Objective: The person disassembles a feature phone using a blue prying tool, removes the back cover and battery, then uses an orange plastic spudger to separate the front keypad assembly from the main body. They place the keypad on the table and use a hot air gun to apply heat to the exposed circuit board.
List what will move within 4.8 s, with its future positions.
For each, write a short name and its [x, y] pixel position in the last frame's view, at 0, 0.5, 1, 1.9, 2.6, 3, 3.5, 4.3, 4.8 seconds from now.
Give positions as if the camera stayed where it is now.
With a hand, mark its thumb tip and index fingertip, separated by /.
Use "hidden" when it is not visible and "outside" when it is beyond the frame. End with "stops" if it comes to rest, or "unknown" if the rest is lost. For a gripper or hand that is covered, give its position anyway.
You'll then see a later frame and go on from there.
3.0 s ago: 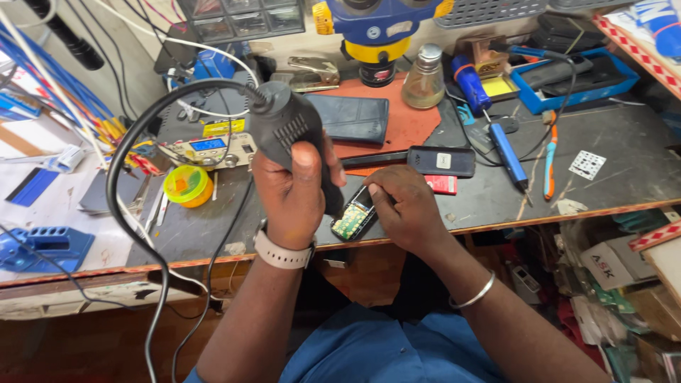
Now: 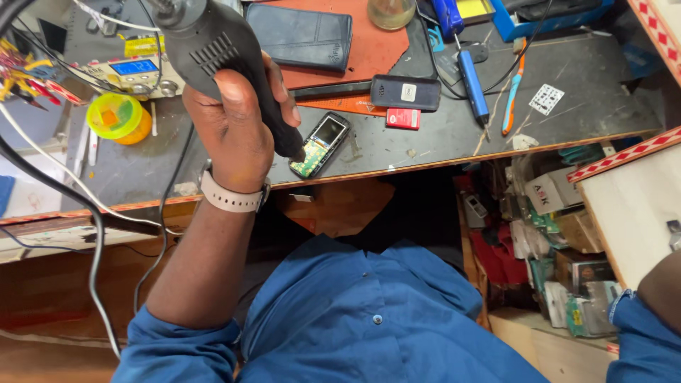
black hot air gun: [232, 69] [233, 67] [231, 59] [234, 64] [258, 59] [244, 61] [244, 61] [227, 67] [216, 67]
left hand: [232, 92]/[273, 80] [224, 58]/[267, 63] [235, 77]/[271, 69] [245, 80]/[275, 81] [270, 72]/[292, 78] [260, 59]/[270, 61] [251, 58]/[272, 68] [230, 72]/[265, 74] [219, 63]/[253, 71]

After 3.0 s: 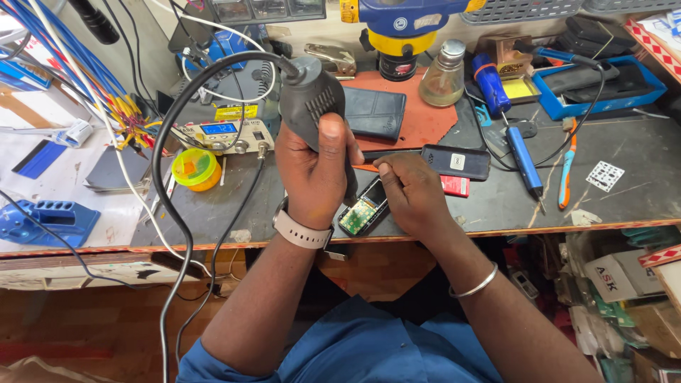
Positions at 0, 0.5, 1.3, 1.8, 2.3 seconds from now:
black hot air gun: [317, 119] [317, 119] [301, 124] [291, 123] [300, 126]
left hand: [333, 117]/[339, 121] [325, 117]/[340, 127] [304, 128]/[333, 132] [295, 120]/[322, 129] [297, 130]/[328, 135]
right hand: [381, 166]/[377, 163] [382, 164]/[377, 162] [384, 165]/[378, 162] [393, 175]/[394, 168] [405, 180]/[408, 174]

